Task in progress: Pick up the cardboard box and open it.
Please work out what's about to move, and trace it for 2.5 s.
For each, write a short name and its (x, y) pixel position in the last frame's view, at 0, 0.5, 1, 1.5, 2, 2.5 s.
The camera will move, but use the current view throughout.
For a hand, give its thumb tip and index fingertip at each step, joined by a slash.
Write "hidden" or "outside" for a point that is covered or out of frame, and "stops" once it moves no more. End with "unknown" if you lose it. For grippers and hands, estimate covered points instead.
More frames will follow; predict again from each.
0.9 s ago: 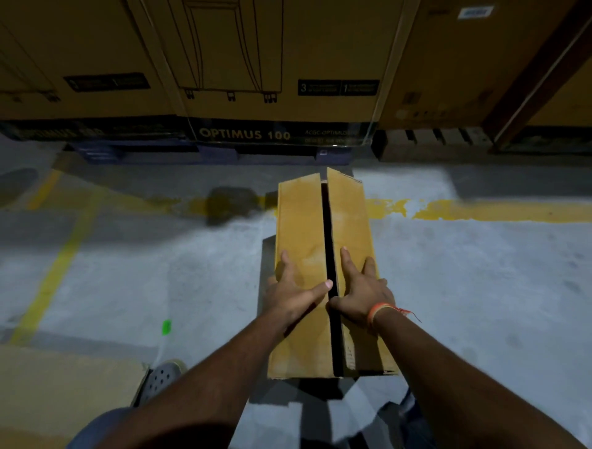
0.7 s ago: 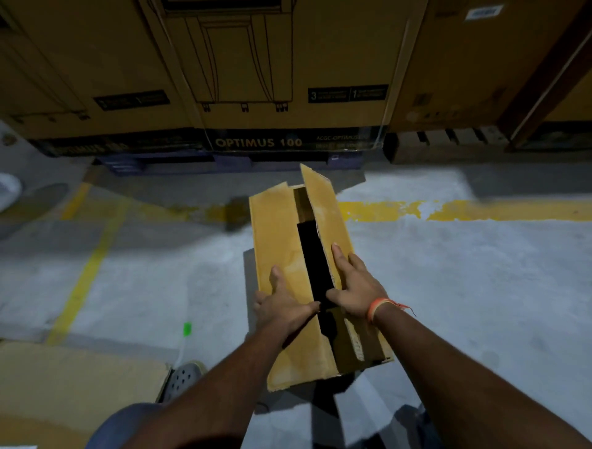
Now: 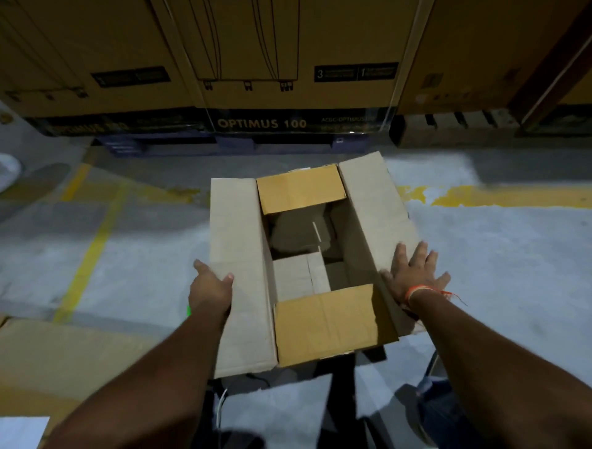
brown cardboard box with white labels: (313, 264) (309, 252) (298, 256) (298, 269) (291, 287) (289, 273)
left hand: (228, 276)/(199, 268) (261, 271)/(257, 242) (283, 280)/(269, 298) (278, 364)/(278, 318) (312, 337)/(313, 332) (254, 199)/(259, 200)
right hand: (384, 268)/(403, 242) (352, 286)/(357, 245) (323, 280)/(345, 301) (320, 367)/(313, 314) (303, 335)/(306, 308) (334, 196)/(323, 191)

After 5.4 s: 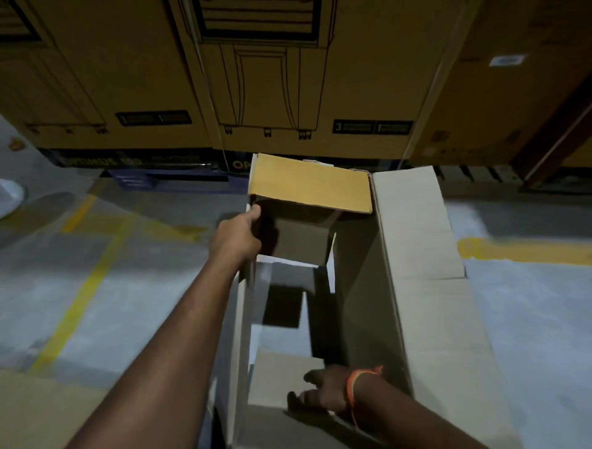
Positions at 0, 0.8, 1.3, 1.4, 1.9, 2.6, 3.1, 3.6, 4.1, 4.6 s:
brown cardboard box with white labels: (319, 310) (353, 326) (357, 312) (349, 316) (321, 306) (312, 326) (304, 310) (303, 305) (302, 307) (214, 305)
left hand: (248, 237)/(253, 198) (268, 427)/(257, 443) (304, 350)/(271, 312) (318, 333)/(308, 317) (329, 328)/(298, 257) (227, 351)/(236, 323) (267, 346)/(265, 323) (256, 357)/(228, 339) (245, 334)/(236, 333) (125, 335)/(117, 338)
right hand: (301, 394)/(310, 373) (470, 362)/(498, 345) (463, 397)/(449, 386) (440, 404)/(424, 388) (341, 382)/(332, 350) (326, 367)/(335, 328) (353, 342)/(358, 314) (366, 345)/(378, 330) (361, 329)/(372, 330) (290, 298)/(303, 293)

